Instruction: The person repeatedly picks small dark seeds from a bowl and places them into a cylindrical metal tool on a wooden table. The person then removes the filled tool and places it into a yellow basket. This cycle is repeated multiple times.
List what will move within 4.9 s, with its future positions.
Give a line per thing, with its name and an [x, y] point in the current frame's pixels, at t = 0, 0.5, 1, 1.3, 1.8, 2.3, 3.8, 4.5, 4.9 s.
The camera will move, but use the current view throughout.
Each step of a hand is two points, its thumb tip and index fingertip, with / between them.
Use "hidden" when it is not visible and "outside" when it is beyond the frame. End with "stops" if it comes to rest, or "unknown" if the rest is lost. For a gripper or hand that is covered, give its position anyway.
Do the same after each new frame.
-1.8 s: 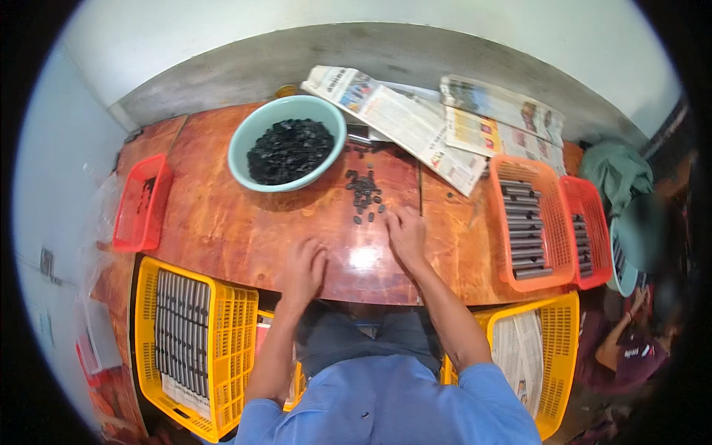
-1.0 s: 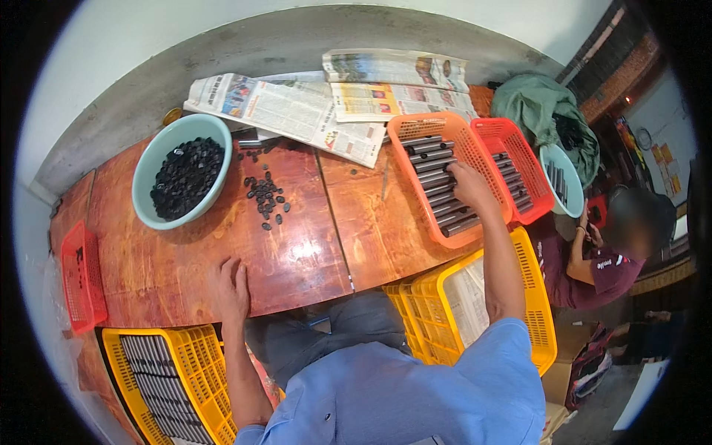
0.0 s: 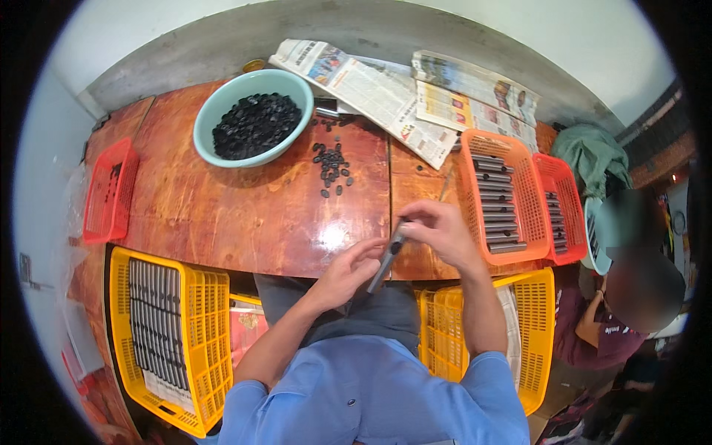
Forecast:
gray metal tube with side hole: [387, 259] [318, 240] [319, 239] [319, 240] [319, 242] [326, 235] [337, 263] [339, 227] [341, 225]
small black oval piece: [338, 190] [338, 190] [341, 194] [343, 196] [346, 200] [334, 211] hidden hidden hidden
left hand: [374, 262]/[381, 240] [318, 237]/[322, 229] [321, 239]/[323, 226] [322, 239]/[322, 226] [321, 239]/[325, 229] [331, 234]/[333, 217] [343, 242]/[356, 255] [350, 229]/[346, 212] [351, 230]/[347, 212]
right hand: [405, 225]/[400, 213] [348, 192]/[347, 179] [346, 196]/[345, 194] [348, 194]/[347, 189] [350, 204]/[350, 190] [345, 218]/[343, 205] [352, 222]/[345, 222] [365, 205]/[361, 201] [369, 215]/[364, 207]

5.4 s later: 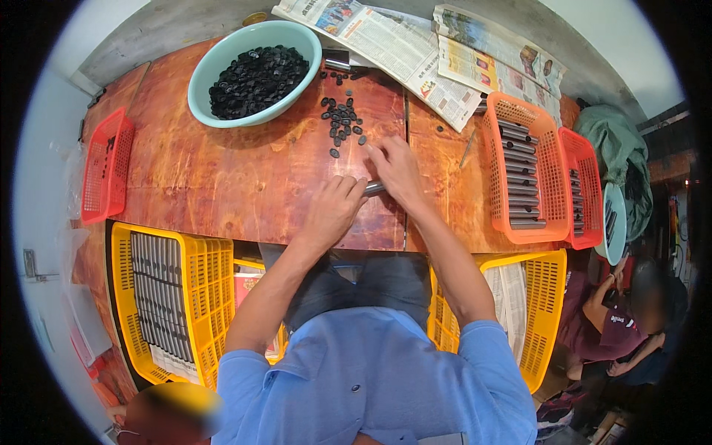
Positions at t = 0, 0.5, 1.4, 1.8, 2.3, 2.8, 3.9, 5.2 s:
gray metal tube with side hole: [356, 194] [355, 197] [352, 196] [335, 173] [336, 198] [340, 204] [344, 191] [341, 202]
left hand: [364, 201]/[363, 183] [364, 203]/[361, 185] [360, 201]/[356, 185] [341, 171]/[340, 163] [332, 171]/[350, 183] [338, 176]/[354, 190] [353, 191]/[344, 168] [337, 192]/[346, 178]
right hand: [369, 152]/[376, 155] [370, 151]/[378, 151] [367, 151]/[375, 149] [386, 141]/[388, 146] [384, 141]/[385, 150] [382, 143]/[384, 152] [355, 184]/[356, 177] [371, 183]/[375, 172]

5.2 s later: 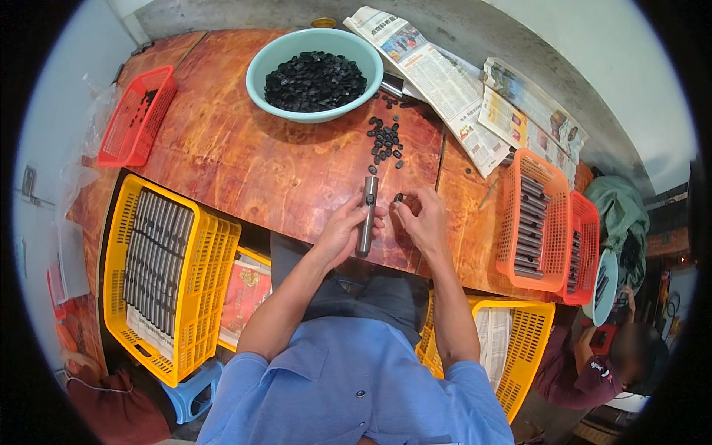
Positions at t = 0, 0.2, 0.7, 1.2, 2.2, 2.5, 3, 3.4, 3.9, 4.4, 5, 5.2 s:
gray metal tube with side hole: [366, 216] [367, 217] [365, 219] [372, 237] [383, 198] [381, 203] [382, 204] [380, 206] [383, 208] [382, 206] stops
small black oval piece: [398, 198] [376, 202] hidden hidden hidden hidden hidden hidden hidden hidden hidden hidden
left hand: [366, 205]/[376, 194] [364, 205]/[375, 192] [364, 203]/[374, 195] [379, 214]/[387, 230] [388, 207]/[392, 188] [386, 210]/[389, 191] [389, 213]/[394, 196] [387, 214]/[390, 196] [386, 215]/[388, 201] [388, 210]/[389, 198] stops
right hand: [399, 205]/[404, 196] [380, 209]/[382, 196] [372, 211]/[373, 198] [388, 204]/[385, 199] [410, 191]/[407, 183] [408, 200]/[407, 189] [403, 168]/[409, 169] [402, 166]/[410, 165] [401, 170]/[408, 172] [402, 168]/[407, 166] [397, 164]/[404, 163] [397, 164]/[403, 164]

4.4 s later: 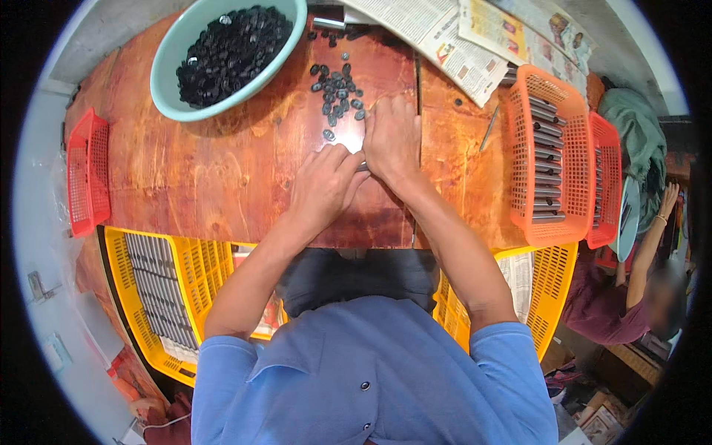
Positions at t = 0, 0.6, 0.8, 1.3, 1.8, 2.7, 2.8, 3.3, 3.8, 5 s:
gray metal tube with side hole: [356, 168] [349, 163] [350, 165] [347, 146] [321, 164] [329, 169] [327, 171] [324, 155] [328, 153] [316, 163]
left hand: [363, 173]/[361, 158] [358, 171]/[354, 153] [359, 174]/[355, 155] [360, 153]/[353, 135] [316, 134]/[335, 145] [321, 136]/[345, 148] [326, 139]/[344, 152] [338, 146]/[337, 138] [341, 156]/[325, 124] [320, 158]/[322, 146]
right hand: [370, 114]/[377, 108] [362, 110]/[371, 106] [361, 111]/[370, 108] [382, 93]/[384, 100] [384, 91]/[386, 106] [378, 94]/[381, 106] [379, 92]/[381, 105] [377, 99]/[376, 105] [341, 145]/[341, 136] [347, 88]/[349, 82]

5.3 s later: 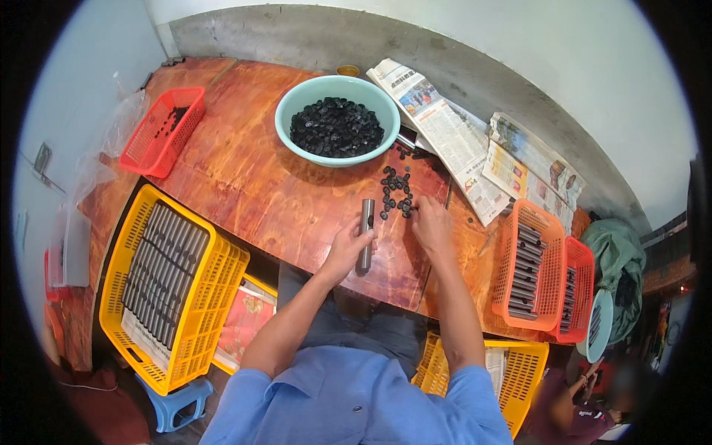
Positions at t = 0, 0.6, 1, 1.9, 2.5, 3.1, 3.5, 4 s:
gray metal tube with side hole: [365, 236] [365, 234] [364, 235] [381, 258] [380, 275] [385, 276] [391, 273] [391, 246]
small black oval piece: [414, 207] [404, 242] [404, 242] hidden hidden hidden hidden hidden
left hand: [372, 231]/[373, 222] [371, 230]/[371, 221] [368, 229]/[373, 223] [381, 249]/[389, 236] [390, 259]/[394, 270] [394, 259]/[397, 275] [396, 264]/[401, 273] [395, 250]/[395, 238]
right hand: [417, 212]/[420, 204] [414, 246]/[417, 237] [403, 247]/[409, 238] [391, 254]/[392, 242] [399, 255]/[400, 243] [404, 251]/[401, 243] [409, 248]/[407, 237] [417, 233]/[412, 225]

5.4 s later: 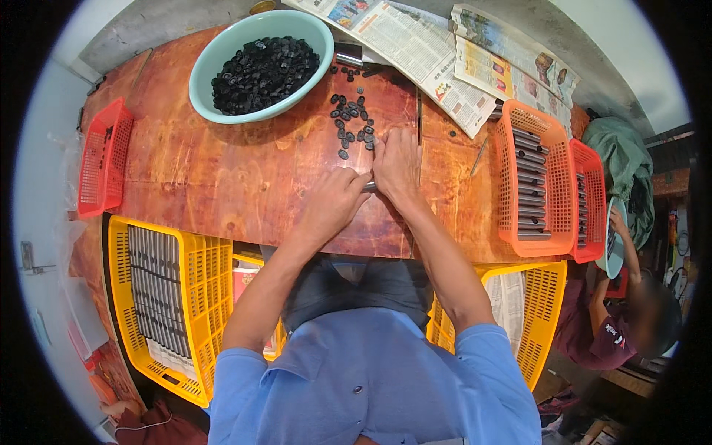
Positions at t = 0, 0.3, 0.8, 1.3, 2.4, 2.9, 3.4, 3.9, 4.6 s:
left hand: [367, 197]/[366, 180] [366, 200]/[363, 183] [368, 197]/[364, 181] [367, 195]/[362, 180] [358, 175]/[370, 186] [346, 170]/[363, 183] [337, 163]/[364, 178] [360, 182]/[361, 176] [365, 188]/[356, 164]
right hand: [378, 142]/[387, 139] [379, 144]/[387, 142] [379, 142]/[386, 142] [378, 140]/[386, 142] [396, 133]/[392, 140] [393, 133]/[393, 139] [394, 132]/[393, 143] [394, 136]/[391, 139] [370, 177]/[371, 176]

